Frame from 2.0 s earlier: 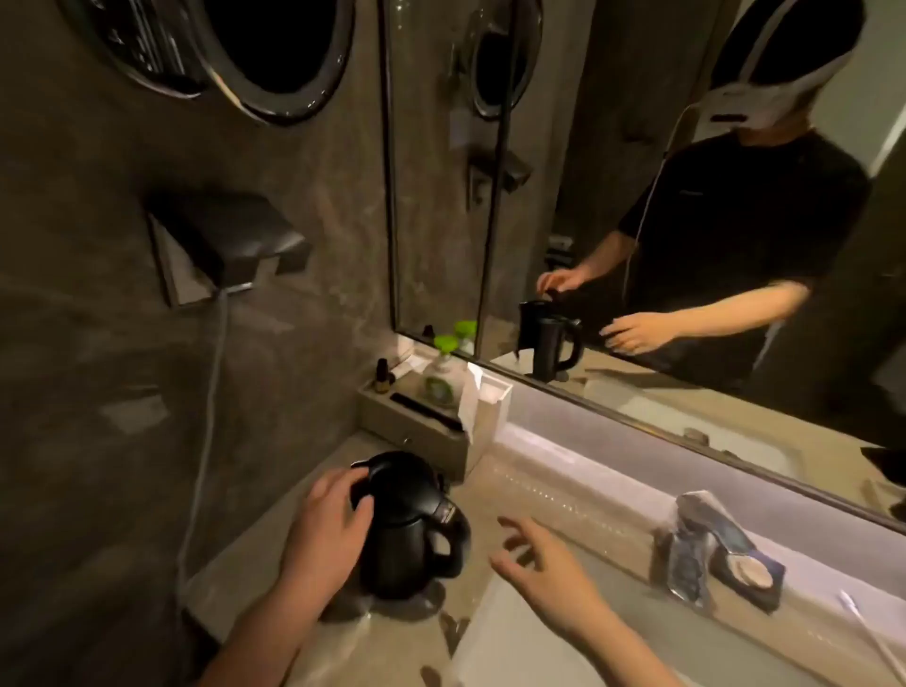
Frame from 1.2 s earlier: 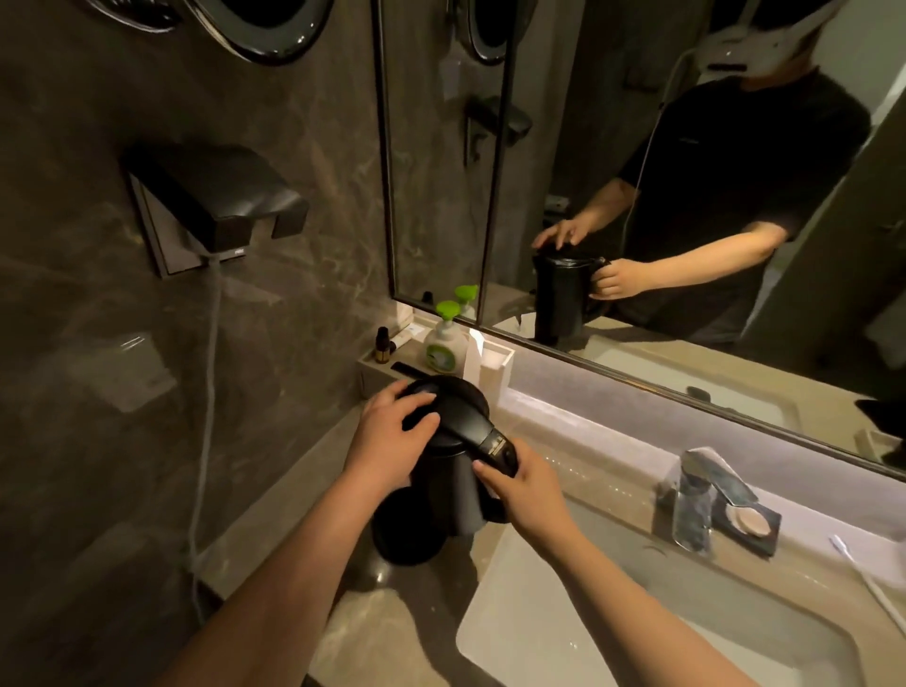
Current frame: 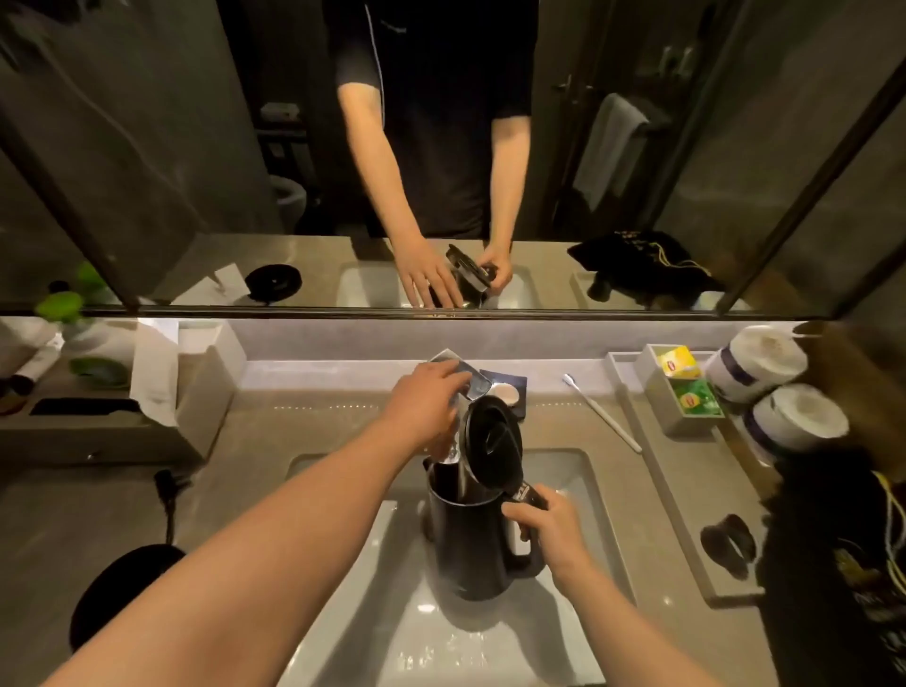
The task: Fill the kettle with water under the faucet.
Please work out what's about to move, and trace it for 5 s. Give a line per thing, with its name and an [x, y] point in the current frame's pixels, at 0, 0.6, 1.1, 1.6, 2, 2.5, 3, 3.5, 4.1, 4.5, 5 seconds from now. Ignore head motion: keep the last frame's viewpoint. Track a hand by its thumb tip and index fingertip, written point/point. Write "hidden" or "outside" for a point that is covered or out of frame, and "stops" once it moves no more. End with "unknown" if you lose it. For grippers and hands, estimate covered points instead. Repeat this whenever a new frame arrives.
black electric kettle: [471, 524] [466, 510] [456, 509] stops
left hand: [458, 401]/[468, 376] [464, 386]/[466, 379] [453, 390]/[464, 378] [446, 396]/[463, 366] stops
right hand: [503, 511]/[521, 517] [503, 496]/[514, 502] [492, 494]/[500, 497] [492, 497]/[503, 501] [491, 499]/[499, 499] [484, 499]/[493, 499] [487, 499]/[496, 499] stops

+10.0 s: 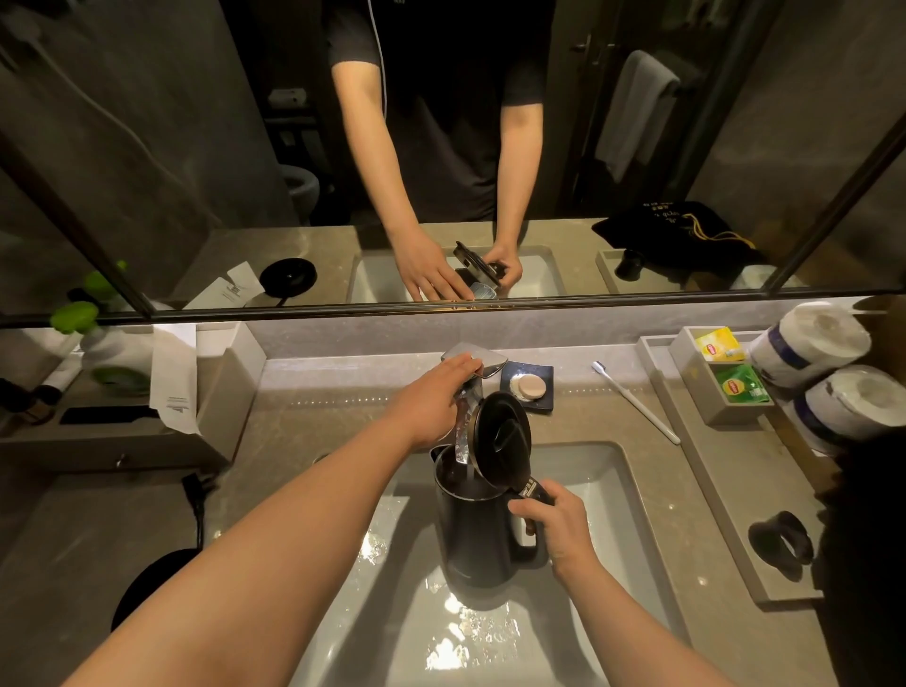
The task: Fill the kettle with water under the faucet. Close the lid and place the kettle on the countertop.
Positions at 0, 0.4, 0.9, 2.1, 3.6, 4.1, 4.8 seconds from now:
black electric kettle: [478, 517] [477, 518] [475, 517] [475, 517] [415, 560] [282, 592] [58, 631]
left hand: [461, 398]/[478, 354] [462, 399]/[478, 354] [460, 400]/[477, 355] [453, 402]/[490, 378] [351, 500]/[353, 456] [180, 545]/[208, 524] outside
right hand: [509, 507]/[522, 511] [508, 510]/[522, 512] [507, 509]/[523, 512] [510, 510]/[525, 512] [463, 550]/[478, 535] [336, 569]/[356, 523] [142, 577]/[137, 564]

